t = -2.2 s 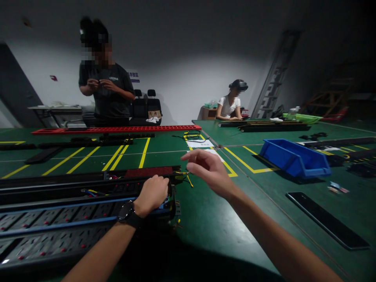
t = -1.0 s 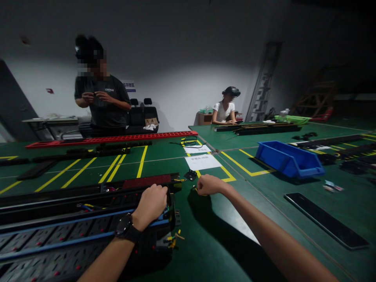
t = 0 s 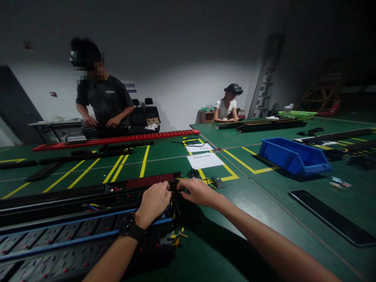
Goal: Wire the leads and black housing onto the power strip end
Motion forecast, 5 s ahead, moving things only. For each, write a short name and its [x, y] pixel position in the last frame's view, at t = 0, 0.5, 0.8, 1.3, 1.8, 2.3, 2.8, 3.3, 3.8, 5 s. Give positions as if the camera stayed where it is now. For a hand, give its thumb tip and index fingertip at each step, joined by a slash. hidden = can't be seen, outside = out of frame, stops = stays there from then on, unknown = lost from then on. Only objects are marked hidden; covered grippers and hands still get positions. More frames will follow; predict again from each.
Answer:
black plastic housing: [178, 196] [215, 191] [220, 186] [233, 184] [233, 186] stops
black plastic housing: hidden hidden hidden hidden hidden [185, 213] [199, 196] [198, 197] [198, 196] [211, 191]
left hand: [166, 191]/[168, 192] [167, 191]/[169, 192] [165, 190]/[167, 191] [163, 190]/[165, 193] [163, 182]/[164, 188] [171, 183]/[171, 187] [175, 211]/[177, 209] [173, 210]/[175, 212] [167, 208]/[170, 214] [185, 212]/[188, 215]
right hand: [183, 193]/[177, 191] [218, 185]/[214, 186] [222, 183]/[223, 184] [225, 187]/[230, 183] [213, 186]/[214, 176] [187, 213]/[181, 208] [205, 192]/[199, 189] [204, 193]/[199, 191] [204, 193]/[198, 192] [210, 189]/[217, 195]

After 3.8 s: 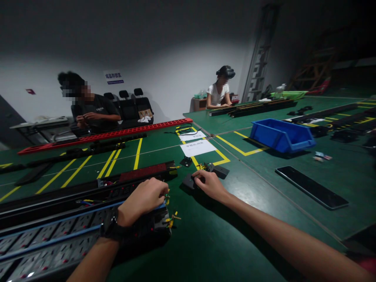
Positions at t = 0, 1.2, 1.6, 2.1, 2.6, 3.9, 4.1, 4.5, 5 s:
black plastic housing: [190, 183] [203, 176] stops
left hand: [160, 196]/[163, 202] [178, 198]/[182, 200] [173, 194]/[174, 196] [168, 219]/[172, 219] [165, 218]/[168, 219] [160, 215]/[162, 217] [174, 205]/[174, 201] [166, 179]/[158, 191] [168, 182]/[161, 194]
right hand: [196, 179]/[191, 178] [202, 175]/[209, 180] [186, 203]/[182, 200] [178, 221]/[182, 221] [180, 224]/[188, 221] [186, 216]/[193, 217] [194, 193]/[198, 196] [200, 179]/[204, 184] [193, 196]/[197, 201]

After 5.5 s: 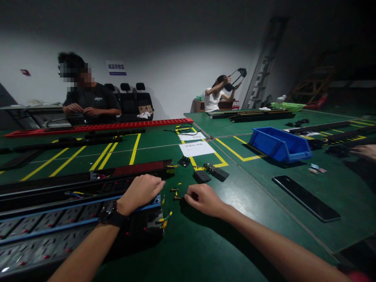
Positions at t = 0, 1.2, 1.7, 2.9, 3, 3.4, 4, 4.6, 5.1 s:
left hand: [164, 182]/[156, 192] [154, 175]/[150, 186] stops
right hand: [186, 197]/[191, 202] [187, 197]/[182, 195] [187, 197]/[183, 196] [188, 198]/[183, 197] [187, 197]/[183, 197] [187, 197]/[182, 197] [187, 197]/[182, 196] [197, 178]/[194, 172] [199, 180]/[192, 174]

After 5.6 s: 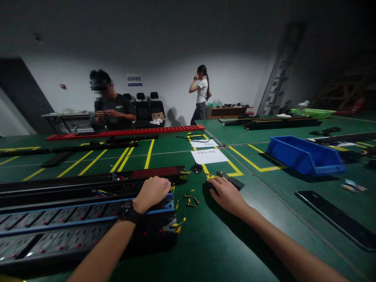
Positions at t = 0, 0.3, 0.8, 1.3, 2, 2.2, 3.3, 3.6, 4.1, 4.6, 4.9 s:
right hand: [212, 189]/[205, 181] [212, 189]/[204, 182] [212, 189]/[204, 182] [217, 176]/[215, 175] [231, 171]/[231, 175] [225, 175]/[225, 174] [222, 179]/[215, 179] [222, 177]/[214, 173] [218, 179]/[209, 175] [217, 177]/[214, 179] [224, 170]/[220, 171]

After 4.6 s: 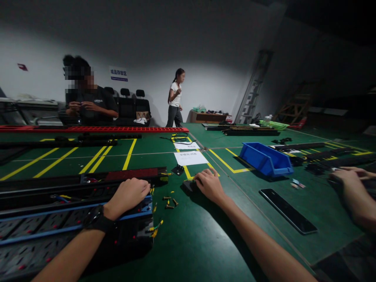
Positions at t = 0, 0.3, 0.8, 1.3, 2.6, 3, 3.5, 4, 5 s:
short yellow lead wire: hidden hidden [205, 169] [178, 221] [139, 199] [143, 195] [145, 195] [145, 193] [152, 192]
left hand: [148, 185]/[142, 196] [148, 184]/[143, 195] [148, 185]/[142, 196] [172, 209]/[166, 207] [140, 189]/[142, 187] [144, 184]/[143, 184] [145, 183]/[143, 185] [147, 181]/[144, 182] [162, 192]/[158, 195]
right hand: [197, 179]/[194, 181] [203, 173]/[200, 174] [202, 170]/[201, 170] [169, 210]/[173, 209] [179, 195]/[176, 199] [178, 195]/[176, 199] [178, 194]/[176, 199] [178, 195]/[176, 200] [197, 181]/[198, 185]

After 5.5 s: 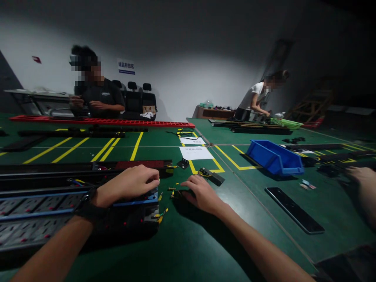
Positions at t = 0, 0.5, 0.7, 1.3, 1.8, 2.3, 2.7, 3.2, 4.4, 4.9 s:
black plastic housing: [217, 179] [217, 179] [217, 179] [217, 179] [217, 179] [217, 179] [217, 179] [217, 179] [220, 176] [185, 199]
left hand: [160, 183]/[155, 189] [176, 200]/[174, 199] [179, 200]/[176, 198] [158, 206]/[162, 209] [156, 209]/[160, 213] [154, 210]/[159, 216] [165, 212]/[167, 214] [163, 207]/[161, 213] [163, 208]/[157, 219] [164, 208]/[158, 216]
right hand: [185, 191]/[181, 189] [177, 195]/[180, 195] [178, 197]/[179, 196] [170, 212]/[168, 214] [171, 213]/[168, 215] [171, 212]/[167, 215] [169, 212]/[169, 218] [181, 196]/[184, 203] [222, 167]/[222, 166] [187, 193]/[180, 185]

